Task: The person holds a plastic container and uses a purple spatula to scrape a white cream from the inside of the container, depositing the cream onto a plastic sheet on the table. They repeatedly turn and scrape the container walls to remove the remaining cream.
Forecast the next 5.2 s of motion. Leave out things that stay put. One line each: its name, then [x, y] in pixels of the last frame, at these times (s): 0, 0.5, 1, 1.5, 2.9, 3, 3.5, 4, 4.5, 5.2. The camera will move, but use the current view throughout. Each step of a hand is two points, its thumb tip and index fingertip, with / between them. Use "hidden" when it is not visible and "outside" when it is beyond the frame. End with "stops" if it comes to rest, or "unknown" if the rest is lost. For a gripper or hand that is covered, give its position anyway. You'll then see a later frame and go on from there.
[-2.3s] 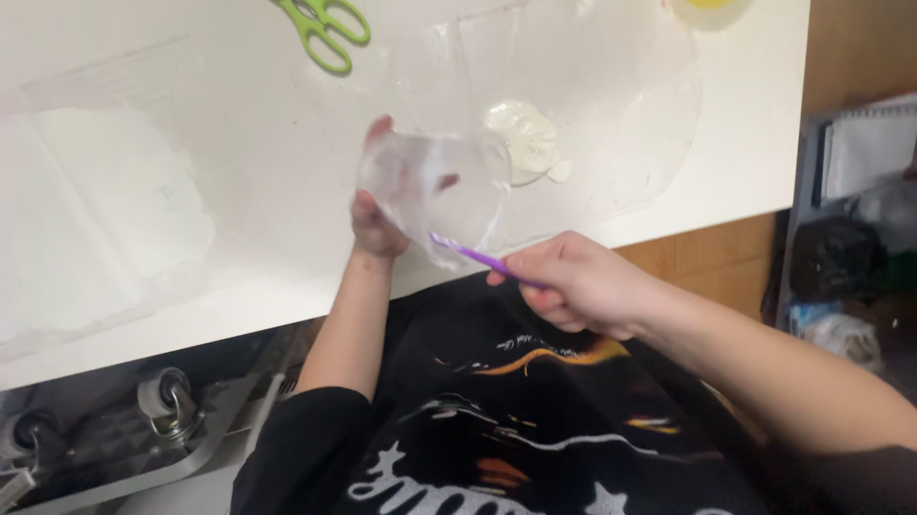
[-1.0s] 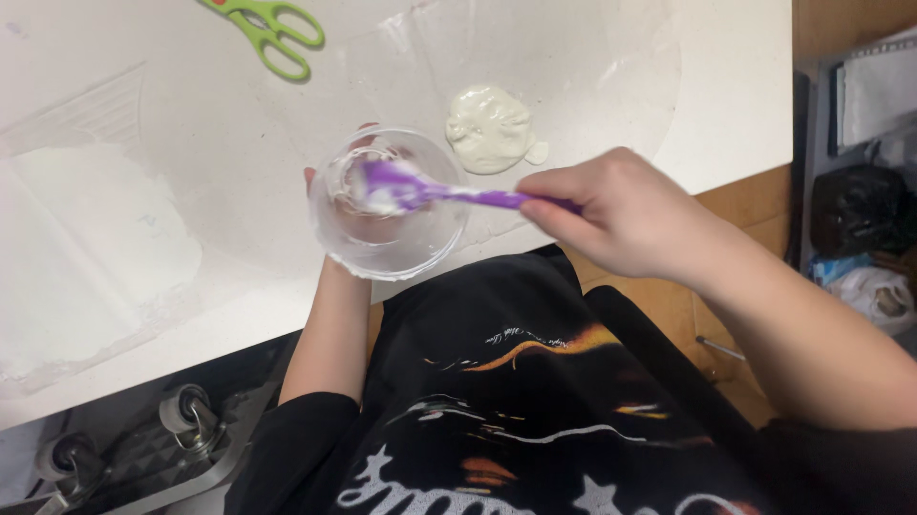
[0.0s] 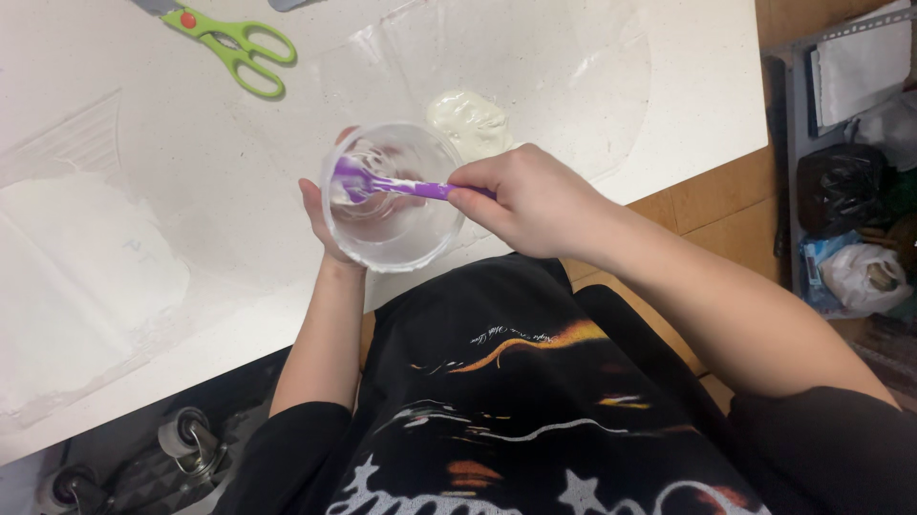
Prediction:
clear plastic container: [391, 196] [398, 197] [397, 181] [374, 169] [437, 247] [446, 252] [416, 172] [431, 187] [449, 234] [397, 191]
purple spatula: [408, 187] [431, 202] [397, 195] [455, 191] [413, 190] [399, 221] [504, 143] [500, 111] [455, 143] [487, 166]
left hand: [294, 179]/[355, 131] [290, 171]/[360, 131] [297, 197]/[345, 133] [278, 187]/[321, 125] [412, 174]/[454, 224] [412, 169]/[455, 219] [334, 127]/[401, 133] [375, 151]/[432, 182] [410, 173]/[454, 224] [305, 149]/[370, 135]
right hand: [457, 201]/[453, 200] [482, 213]/[481, 210] [450, 211]/[444, 224] [530, 208]/[518, 213] [484, 188]/[489, 155] [506, 189]/[459, 176] [555, 132]/[565, 130] [560, 80]/[566, 67] [485, 106]/[494, 81] [594, 167]/[584, 127]

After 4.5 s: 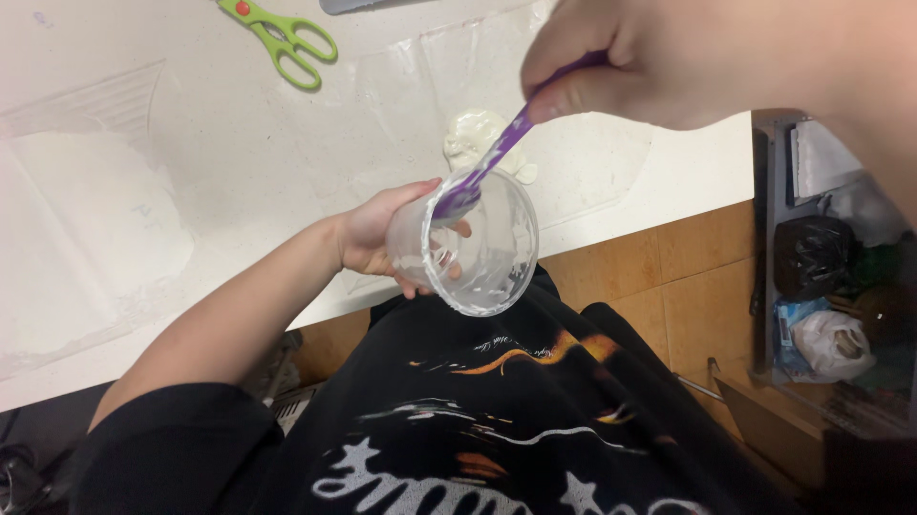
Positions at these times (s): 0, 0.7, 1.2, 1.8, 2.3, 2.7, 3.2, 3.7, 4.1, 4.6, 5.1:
clear plastic container: [461, 242] [419, 194] [416, 178] [426, 189] [412, 168] [406, 158] [432, 181] [440, 188] [425, 183] [426, 185] [421, 198]
purple spatula: [499, 149] [516, 178] [493, 225] [514, 196] [500, 245] [500, 219] [500, 228] [489, 205] [483, 178] [452, 188] [474, 201]
left hand: [434, 178]/[466, 233] [341, 141]/[400, 139] [351, 135]/[387, 113] [360, 156]/[399, 114] [347, 143]/[376, 96] [326, 156]/[354, 95] [325, 159]/[403, 132] [354, 143]/[408, 114] [338, 150]/[393, 109] [341, 138]/[408, 112] [335, 140]/[401, 119]
right hand: [533, 119]/[541, 100] [616, 190]/[610, 155] [547, 253]/[540, 239] [589, 232]/[590, 212] [560, 270]/[544, 263] [581, 254]/[564, 283] [556, 261]/[559, 250] [532, 235]/[551, 240] [528, 202]/[530, 214] [494, 211]/[496, 215] [520, 223]/[535, 226]

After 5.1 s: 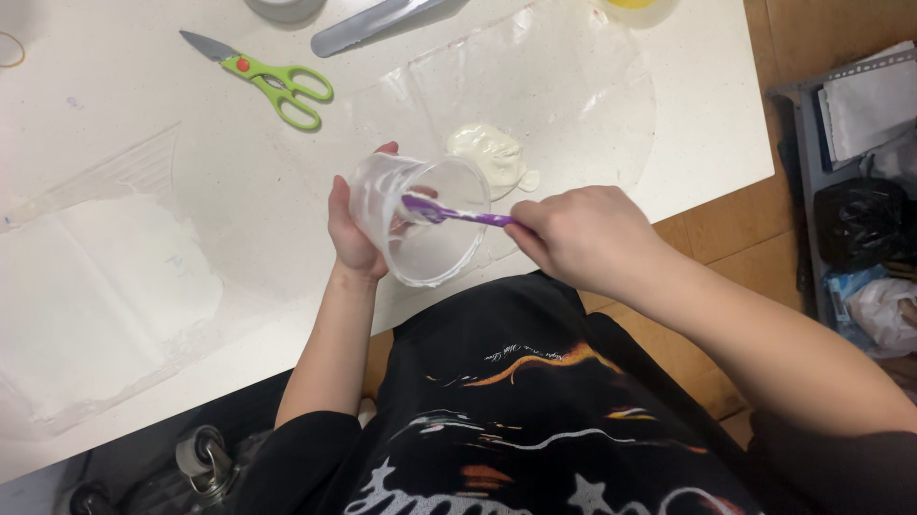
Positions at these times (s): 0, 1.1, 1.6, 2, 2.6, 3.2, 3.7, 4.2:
clear plastic container: [418, 217] [423, 162] [393, 164] [353, 182] [230, 220] [241, 249] [148, 308] [205, 352]
purple spatula: [463, 216] [477, 193] [506, 224] [476, 202] [403, 203] [367, 256] [379, 243] [365, 258]
left hand: [329, 175]/[390, 146] [335, 172]/[378, 129] [304, 156]/[344, 118] [256, 190]/[303, 145] [123, 249]/[158, 182] [159, 264]/[178, 192] [37, 360]/[45, 287] [113, 401]/[121, 339]
right hand: [509, 231]/[526, 232] [547, 241]/[528, 213] [585, 258]/[546, 234] [546, 233]/[527, 217] [467, 212]/[456, 217] [424, 265]/[417, 264] [437, 268]/[425, 254] [400, 267]/[391, 258]

